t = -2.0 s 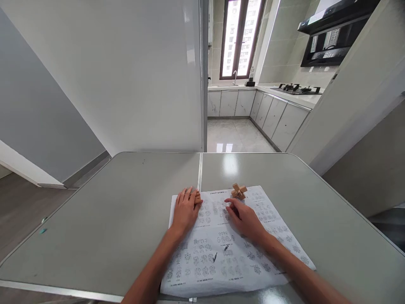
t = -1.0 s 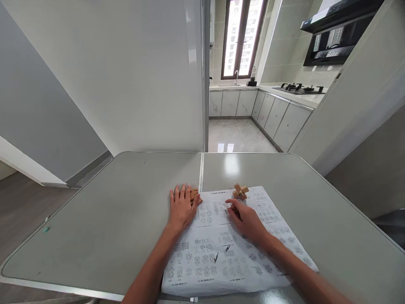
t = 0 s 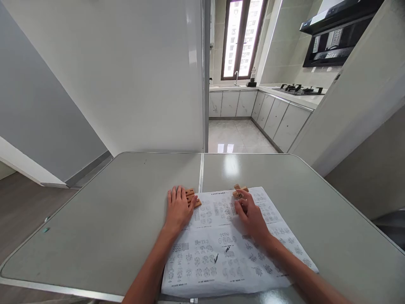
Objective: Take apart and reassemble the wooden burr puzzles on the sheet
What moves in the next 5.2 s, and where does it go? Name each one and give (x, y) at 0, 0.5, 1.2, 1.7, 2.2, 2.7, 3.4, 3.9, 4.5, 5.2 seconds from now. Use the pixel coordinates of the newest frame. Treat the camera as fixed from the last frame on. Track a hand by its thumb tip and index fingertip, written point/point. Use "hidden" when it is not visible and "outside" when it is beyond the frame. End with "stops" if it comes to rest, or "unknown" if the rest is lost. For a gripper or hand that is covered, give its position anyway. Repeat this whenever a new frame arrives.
light notched wooden block: (240, 192) (241, 196) (221, 215) (221, 214) (223, 215) (223, 214) (225, 219) (220, 225) stops
light notched wooden block: (239, 189) (238, 191) (219, 213) (220, 211) (222, 211) (223, 211) (213, 204) (215, 207) (215, 208) (217, 211)
light notched wooden block: (242, 191) (242, 195) (223, 212) (221, 217) (223, 218) (223, 218) (218, 200) (219, 201) (224, 215) (220, 226)
brown wooden slat with straight slot: (197, 204) (194, 205) (187, 206) stops
left hand: (195, 196)/(185, 188) (202, 199)/(200, 189) (228, 231)/(226, 206) (228, 231)/(221, 205) (230, 232)/(221, 204) (231, 233)/(223, 206) (211, 200)/(212, 212) (213, 201)/(211, 211) (220, 210)/(220, 216) (221, 210)/(215, 215)
right hand: (237, 202)/(236, 193) (237, 199)/(236, 196) (231, 214)/(231, 218) (226, 219)/(223, 225) (226, 221)/(225, 219) (226, 221)/(227, 220) (223, 221)/(222, 212) (218, 239)/(219, 221) (226, 219)/(229, 222) (222, 229)/(226, 236)

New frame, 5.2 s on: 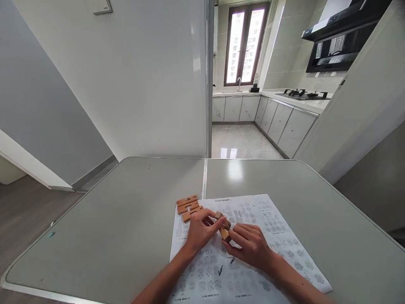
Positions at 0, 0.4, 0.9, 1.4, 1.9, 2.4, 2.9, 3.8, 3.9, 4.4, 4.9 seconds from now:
light notched wooden block: (226, 233) (226, 233) (226, 233) (226, 233) (228, 229) (227, 231) (217, 225) (202, 235) (204, 236) (201, 229) (195, 229)
light notched wooden block: (221, 219) (219, 216) (217, 228) (221, 233) (221, 231) (221, 233) (212, 227) (198, 232) (199, 232) (197, 225) (189, 224)
light notched wooden block: (225, 234) (223, 232) (237, 229) (235, 235) (233, 231) (233, 230) (223, 224) (208, 236) (210, 238) (208, 234) (201, 233)
left hand: (226, 218)/(220, 222) (219, 211)/(218, 216) (213, 211)/(217, 218) (223, 220)/(223, 224) (234, 242)/(228, 219) (234, 247)/(230, 222) (223, 240)/(221, 216) (212, 246)/(203, 213) (210, 248)/(202, 214) (204, 239)/(196, 215) (191, 240)/(181, 214)
right hand: (227, 238)/(232, 246) (229, 238)/(229, 241) (240, 216)/(246, 228) (236, 220)/(243, 232) (233, 219)/(241, 232) (234, 217)/(238, 230) (234, 218)/(238, 230) (233, 219)/(239, 231) (233, 219)/(239, 231) stops

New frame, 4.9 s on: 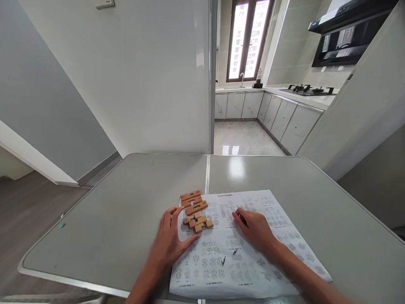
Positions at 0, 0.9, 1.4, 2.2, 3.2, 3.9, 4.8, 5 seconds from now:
light notched wooden block: (203, 226) (197, 227) (193, 224) stops
brown wooden slat with cross slot: (190, 195) (190, 195) (190, 195) (192, 194) (194, 193) (195, 191) (200, 189) (204, 189)
brown wooden slat with open notch: (192, 202) (192, 202) (192, 202) (194, 200) (195, 200) (196, 198) (200, 195) (204, 195)
brown wooden slat with straight slot: (197, 208) (197, 208) (197, 208) (196, 206) (196, 205) (197, 203) (201, 201) (206, 200)
left hand: (194, 233)/(184, 208) (195, 234)/(190, 211) (187, 237)/(184, 209) (194, 203)/(190, 199) (193, 206)/(188, 203) (193, 204)/(189, 200) (198, 202)/(193, 197) (203, 202)/(198, 197)
right hand: (235, 214)/(238, 223) (206, 227)/(202, 218) (208, 229)/(203, 216) (237, 211)/(235, 215) stops

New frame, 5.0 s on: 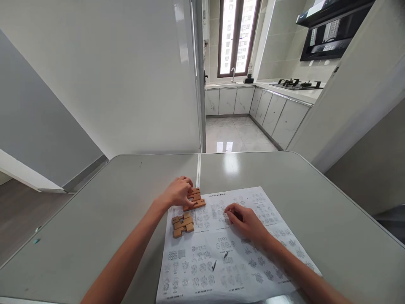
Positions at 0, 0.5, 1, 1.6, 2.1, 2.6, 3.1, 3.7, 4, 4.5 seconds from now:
brown wooden slat with cross slot: (195, 192) (208, 195) (214, 201) (222, 209) (221, 210) (223, 200) (221, 199) (220, 199) (223, 201) (223, 201)
brown wooden slat with open notch: (195, 198) (208, 201) (226, 213) (225, 215) (224, 216) (225, 215) (225, 213) (227, 209) (227, 211) (227, 213)
brown wooden slat with straight slot: (195, 204) (210, 210) (229, 221) (225, 226) (228, 229) stops
left hand: (193, 205)/(189, 200) (207, 210)/(201, 205) (230, 218)/(220, 218) (222, 221)/(220, 211) (221, 217)/(219, 215) (224, 203)/(217, 212) (224, 203)/(221, 211) (216, 195)/(225, 205) (222, 200)/(223, 211) (221, 201)/(223, 211)
right hand: (229, 212)/(227, 217) (228, 210)/(227, 215) (232, 205)/(232, 212) (231, 206)/(231, 212) (231, 205)/(230, 212) (234, 202)/(232, 206) (234, 203)/(231, 207) (238, 201)/(233, 204) (237, 201)/(234, 207) (235, 203)/(238, 212)

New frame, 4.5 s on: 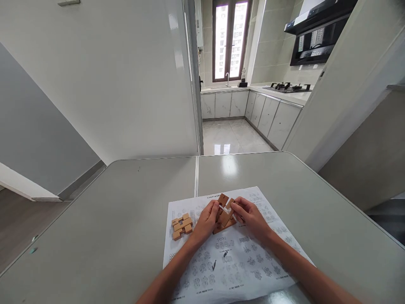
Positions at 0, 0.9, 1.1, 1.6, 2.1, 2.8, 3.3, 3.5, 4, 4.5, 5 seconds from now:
brown wooden slat with cross slot: (221, 202) (223, 203) (223, 203) (223, 204) (222, 204) (209, 199) (207, 199) (206, 199) (209, 201) (221, 205) (218, 203)
brown wooden slat with open notch: (226, 214) (226, 215) (226, 215) (226, 216) (228, 215) (218, 202) (216, 200) (215, 197) (219, 200) (230, 215) (239, 212)
brown wooden slat with straight slot: (226, 225) (226, 225) (226, 225) (226, 225) (226, 225) (222, 225) (222, 223) (224, 212) (236, 200) (241, 209) (246, 221)
left hand: (219, 201)/(221, 212) (221, 203)/(223, 212) (221, 203)/(224, 211) (221, 204)/(224, 212) (227, 210)/(227, 212) (216, 198)/(216, 205) (217, 201)/(215, 200) (217, 201)/(214, 198) (221, 203)/(218, 201) (226, 207)/(229, 213) (216, 200)/(226, 203)
right hand: (233, 203)/(236, 212) (232, 205)/(236, 214) (231, 206)/(236, 214) (232, 205)/(237, 214) (232, 204)/(237, 213) (224, 228)/(226, 221) (226, 222)/(229, 225) (229, 212)/(232, 217) (240, 197)/(234, 198) (235, 202)/(234, 209) (240, 195)/(237, 203)

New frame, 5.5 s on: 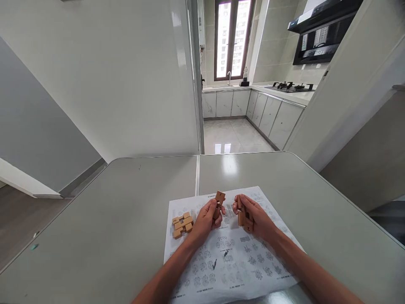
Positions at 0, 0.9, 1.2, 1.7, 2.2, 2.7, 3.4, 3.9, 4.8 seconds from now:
brown wooden slat with cross slot: (219, 201) (221, 201) (221, 205) (228, 218) (226, 215) hidden hidden hidden (226, 217)
brown wooden slat with open notch: (240, 214) (238, 212) (239, 212) (241, 211) (239, 214) (235, 212) (237, 214) (236, 216) (230, 207)
brown wooden slat with straight slot: (248, 220) (247, 221) (248, 220) (248, 218) (247, 219) (242, 223) (246, 214) (248, 214) (240, 203)
left hand: (218, 199)/(225, 208) (219, 202)/(224, 210) (219, 207)/(220, 214) (228, 216)/(222, 222) (225, 214)/(219, 216) (237, 220)/(232, 227) (233, 217)/(234, 222) (232, 218)/(232, 223) (223, 205)/(225, 211)
right hand: (242, 195)/(238, 204) (241, 194)/(235, 201) (242, 194)/(236, 198) (243, 193)/(237, 198) (243, 194)/(235, 200) (241, 197)/(232, 202) (246, 191)/(239, 197) (245, 192)/(239, 199) (245, 197)/(231, 190)

